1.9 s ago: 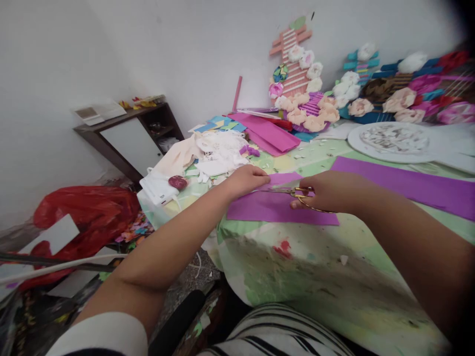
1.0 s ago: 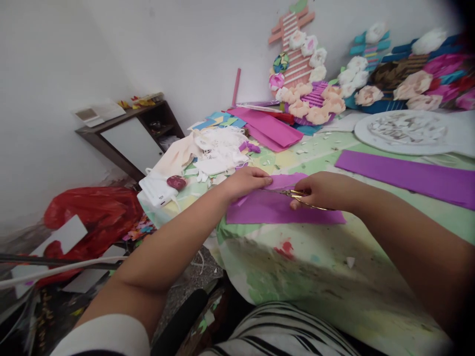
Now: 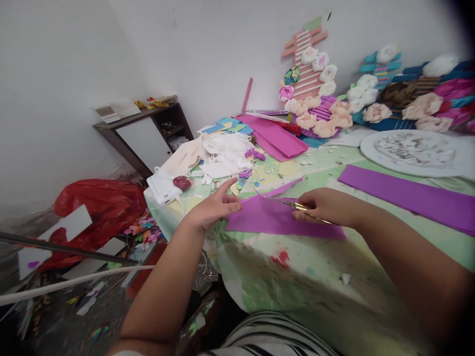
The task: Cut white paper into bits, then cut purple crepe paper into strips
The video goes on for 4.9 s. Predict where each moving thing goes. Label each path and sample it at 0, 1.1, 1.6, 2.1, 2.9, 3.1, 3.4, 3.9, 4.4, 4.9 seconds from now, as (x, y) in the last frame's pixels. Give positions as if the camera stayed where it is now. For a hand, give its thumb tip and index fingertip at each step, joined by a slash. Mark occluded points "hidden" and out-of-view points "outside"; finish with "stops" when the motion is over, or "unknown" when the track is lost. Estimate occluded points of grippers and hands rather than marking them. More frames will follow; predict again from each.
gold-handled scissors: (294, 205) (283, 208) (281, 195) (269, 186) (326, 151) (344, 140) (292, 192) (289, 200) stops
short purple crepe paper sheet: (281, 219) (272, 219) (271, 216) (277, 223) (285, 216) (285, 216) (280, 214) (281, 226) (278, 228) (278, 231)
thin purple crepe paper offcut: (282, 188) (282, 188) (282, 188) (250, 199) (330, 197) (351, 196) stops
left hand: (243, 204)/(238, 180) (249, 200)/(250, 203) (247, 198)/(249, 201) (254, 203)/(258, 206) (253, 188)/(255, 193) (256, 190)/(258, 193) (260, 189)/(263, 191) (266, 197)/(276, 196) (263, 197)/(274, 197) (263, 200)/(273, 203)
right hand: (295, 216)/(307, 219) (281, 218)/(293, 219) (278, 204)/(291, 207) (261, 203)/(265, 197) unknown

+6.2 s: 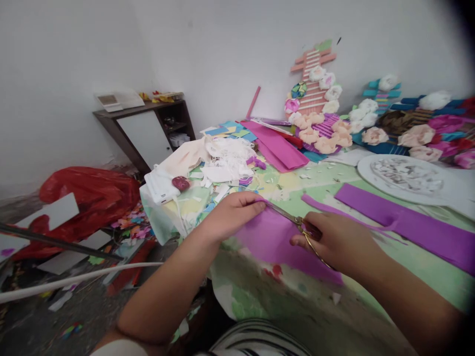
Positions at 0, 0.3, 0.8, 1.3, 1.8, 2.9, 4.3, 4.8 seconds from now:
gold-handled scissors: (299, 223) (299, 223) (308, 228) (318, 228) (315, 227) (330, 231) (385, 245) (390, 254)
short purple crepe paper sheet: (284, 244) (284, 246) (290, 248) (299, 247) (299, 248) (317, 249) (273, 241) (273, 243)
left hand: (267, 205)/(269, 209) (266, 205)/(269, 208) (274, 207)/(276, 212) (283, 202)/(282, 212) (289, 211)/(287, 221) (310, 214)/(306, 226) (241, 209)/(241, 198) (229, 249)/(238, 237)
right hand: (293, 237)/(315, 239) (293, 238)/(316, 240) (299, 241)/(323, 244) (309, 241)/(332, 247) (305, 240)/(328, 244) (320, 243)/(341, 251) (387, 259)/(392, 258) (299, 291)/(296, 269)

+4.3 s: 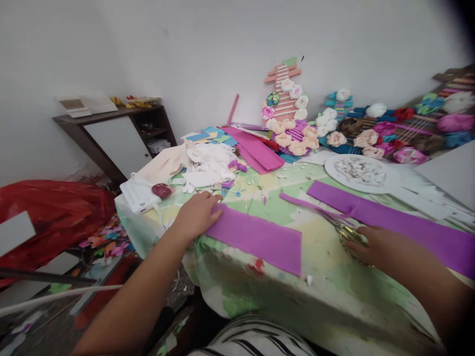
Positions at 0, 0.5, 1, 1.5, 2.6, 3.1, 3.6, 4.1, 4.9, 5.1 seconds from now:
short purple crepe paper sheet: (255, 236) (254, 238) (252, 240) (316, 224) (319, 244) (317, 246) (315, 245) (321, 248) (263, 233) (263, 233)
left hand: (223, 210)/(223, 199) (213, 249)/(222, 237) (213, 244)/(219, 238) (258, 233)/(267, 230) (254, 243)/(254, 243) (252, 239)/(255, 217) (249, 243)/(252, 238) (251, 239)/(250, 226) (256, 241)/(258, 234) (256, 242)/(258, 236)
right hand: (346, 240)/(350, 239) (278, 278)/(275, 259) (283, 275)/(280, 273) (367, 265)/(362, 254) (274, 241)/(276, 251) (271, 239)/(277, 249) (269, 240)/(275, 247) (267, 237)/(274, 243) stops

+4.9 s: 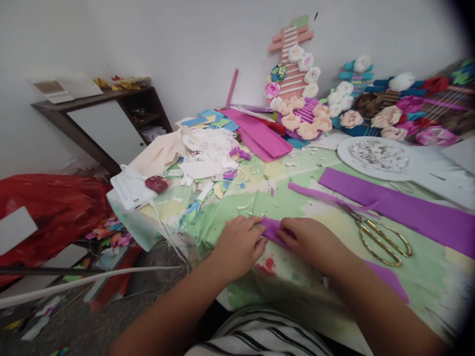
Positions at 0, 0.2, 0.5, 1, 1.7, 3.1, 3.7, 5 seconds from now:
short purple crepe paper sheet: (273, 230) (273, 231) (274, 230) (334, 257) (324, 255) (345, 263) (335, 256) (341, 259)
left hand: (265, 240)/(266, 231) (266, 242)/(267, 234) (267, 246)/(272, 234) (270, 252)/(274, 238) (265, 250)/(269, 236) (347, 258)/(331, 258) (336, 257)/(323, 251) (347, 281)/(336, 274)
right hand: (281, 232)/(288, 239) (280, 233)/(288, 239) (282, 232)/(287, 235) (282, 304)/(282, 257) (400, 320)/(389, 277) outside (308, 312)/(325, 265) (404, 315)/(399, 302)

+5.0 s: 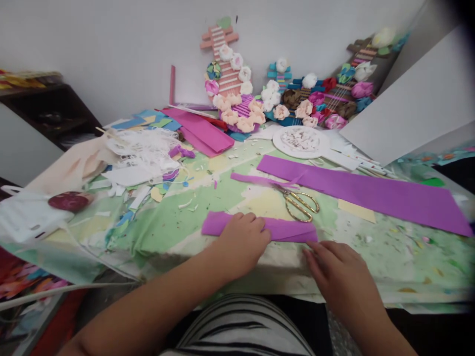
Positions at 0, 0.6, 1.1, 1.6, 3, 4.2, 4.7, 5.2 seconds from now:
short purple crepe paper sheet: (267, 227) (241, 223) (243, 223) (249, 222) (247, 224) (252, 223) (254, 226) (258, 230)
left hand: (267, 243)/(263, 241) (291, 245)/(291, 237) (290, 250)/(293, 243) (287, 255)/(291, 255) (301, 256)/(296, 224) (290, 264)/(300, 250) (289, 266)/(299, 239) (270, 271)/(267, 236)
right hand: (306, 255)/(307, 247) (310, 245)/(307, 248) (311, 244)/(310, 245) (311, 235)/(307, 232) (311, 239)/(309, 228) (313, 270)/(306, 251) (302, 273)/(305, 247) (305, 268)/(314, 244)

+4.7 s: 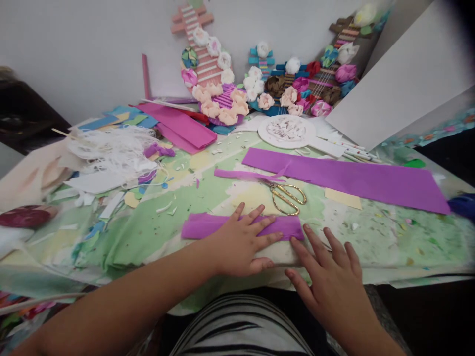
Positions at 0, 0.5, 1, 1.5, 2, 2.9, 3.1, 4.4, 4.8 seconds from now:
gold-handled scissors: (280, 192) (280, 192) (280, 192) (280, 192) (279, 192) (339, 162) (344, 157) (344, 241) (344, 238)
short purple crepe paper sheet: (237, 225) (243, 229) (252, 230) (251, 228) (236, 230) (233, 228) (233, 228) (239, 228) (239, 227)
thin purple crepe paper offcut: (249, 175) (249, 175) (249, 175) (249, 175) (249, 175) (316, 164) (317, 149) (225, 158) (225, 158)
left hand: (274, 264)/(284, 234) (256, 270)/(252, 234) (233, 273)/(226, 236) (249, 271)/(229, 235) (294, 260)/(281, 246) (307, 209)/(296, 196) (309, 161)/(293, 152) (302, 236)/(289, 226) (303, 237)/(291, 225)
right hand: (289, 269)/(291, 241) (291, 263)/(300, 237) (280, 274)/(282, 241) (314, 239)/(312, 223) (282, 198)/(289, 200) (331, 181)/(344, 163) (334, 173)/(350, 152) (355, 276)/(348, 243) (358, 270)/(346, 239)

